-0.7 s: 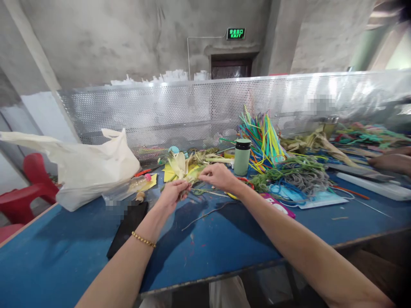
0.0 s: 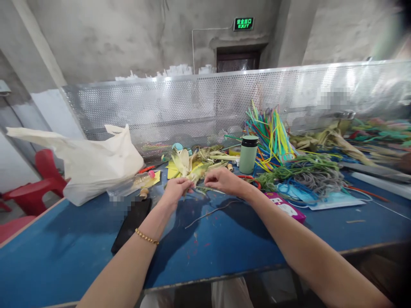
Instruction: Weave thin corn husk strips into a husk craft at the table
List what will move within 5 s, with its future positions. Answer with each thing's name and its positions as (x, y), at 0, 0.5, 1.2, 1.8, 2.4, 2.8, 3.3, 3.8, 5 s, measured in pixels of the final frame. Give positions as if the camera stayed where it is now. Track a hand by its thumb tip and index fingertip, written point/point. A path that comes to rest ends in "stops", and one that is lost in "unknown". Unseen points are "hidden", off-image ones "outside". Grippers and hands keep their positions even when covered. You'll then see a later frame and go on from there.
woven corn husk craft with trailing strips: (198, 186) (198, 184) (194, 188) (194, 188) (201, 187) (204, 186) (189, 184) (194, 182) (190, 184)
left hand: (195, 182)/(194, 185) (199, 186)/(196, 190) (199, 192)/(194, 196) (194, 190)/(192, 192) (195, 188)/(197, 193) (199, 185)/(201, 186) (190, 182)/(188, 184) (191, 187)/(194, 191) (189, 181)/(189, 185)
right hand: (206, 184)/(206, 187) (201, 181)/(201, 184) (196, 186)/(195, 187) (195, 183)/(194, 185) (197, 184)/(201, 188) (201, 189)/(202, 191) (193, 187)/(196, 194) (195, 179)/(195, 182) (190, 185)/(193, 189)

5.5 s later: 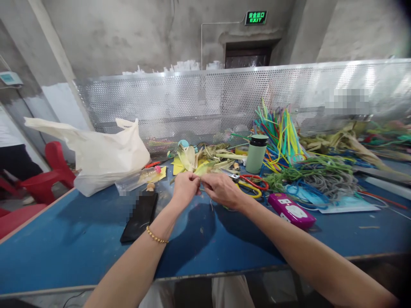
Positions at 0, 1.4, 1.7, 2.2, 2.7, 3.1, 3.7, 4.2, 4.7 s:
woven corn husk craft with trailing strips: (200, 181) (198, 180) (201, 181) (204, 178) (200, 177) (210, 183) (200, 180) (203, 181) (204, 184)
left hand: (199, 181)/(201, 186) (199, 179)/(197, 181) (202, 180)/(201, 184) (205, 180)/(202, 184) (196, 167)/(200, 176) (209, 179)/(209, 182) (200, 175)/(199, 178) (205, 184)/(203, 184) (206, 184)/(201, 185)
right hand: (206, 185)/(205, 189) (199, 181)/(201, 190) (204, 182)/(205, 187) (206, 176)/(207, 179) (210, 173)/(211, 175) (210, 173)/(209, 179) (205, 182)/(204, 184) (204, 181)/(205, 183) (215, 172)/(208, 167)

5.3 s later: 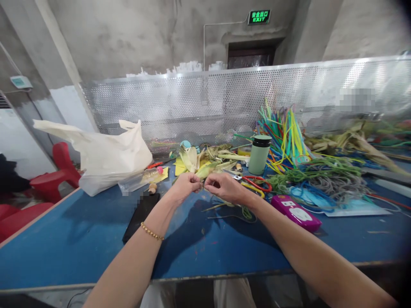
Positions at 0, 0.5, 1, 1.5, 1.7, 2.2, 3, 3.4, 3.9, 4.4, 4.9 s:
right hand: (207, 187)/(207, 190) (225, 190)/(232, 195) (205, 183)/(201, 183) (207, 185)/(207, 187) (206, 185)/(207, 188) (207, 184)/(206, 186) (208, 179)/(208, 186) (206, 184)/(208, 186) (208, 183)/(209, 188) (209, 186)/(207, 185) (210, 182)/(209, 185)

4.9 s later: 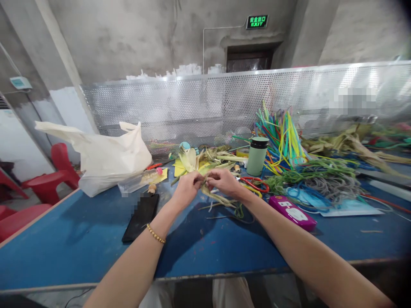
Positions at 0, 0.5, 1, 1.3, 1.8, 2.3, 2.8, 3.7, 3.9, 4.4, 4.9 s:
left hand: (199, 184)/(204, 184) (201, 183)/(204, 185) (205, 181)/(202, 182) (203, 181)/(203, 181) (203, 181)/(203, 182) (205, 180)/(202, 181) (191, 180)/(193, 182) (199, 180)/(196, 186) (201, 181)/(197, 187) (208, 186)/(203, 191) (206, 185)/(201, 187)
right hand: (208, 183)/(207, 186) (208, 185)/(208, 186) (209, 180)/(206, 180) (208, 181)/(205, 183) (211, 180)/(209, 180) (204, 182)/(202, 184) (210, 187)/(209, 191) (212, 188)/(209, 193) (211, 186)/(209, 190) (205, 174)/(204, 177) (208, 183)/(207, 187)

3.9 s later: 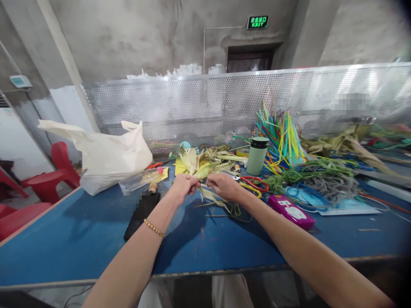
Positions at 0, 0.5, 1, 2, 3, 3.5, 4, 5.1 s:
left hand: (202, 180)/(198, 186) (208, 185)/(204, 190) (206, 184)/(202, 186) (205, 186)/(199, 180) (207, 185)/(203, 187) (204, 182)/(203, 183) (205, 183)/(208, 183) (197, 182)/(195, 183)
right hand: (211, 185)/(210, 190) (206, 173)/(205, 176) (208, 183)/(208, 186) (205, 186)/(206, 187) (205, 184)/(206, 187) stops

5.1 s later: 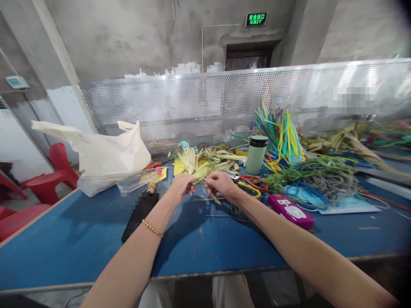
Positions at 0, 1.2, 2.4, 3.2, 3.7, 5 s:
woven corn husk craft with trailing strips: (199, 182) (201, 180) (198, 187) (205, 174) stops
left hand: (195, 181)/(193, 182) (201, 181)/(201, 180) (202, 182)/(202, 187) (204, 179)/(201, 177) (204, 179)/(204, 176) (205, 180)/(205, 181)
right hand: (205, 182)/(207, 186) (202, 177)/(205, 180) (199, 188)/(199, 191) (220, 168)/(219, 168) (209, 171)/(210, 181) (211, 167)/(215, 176)

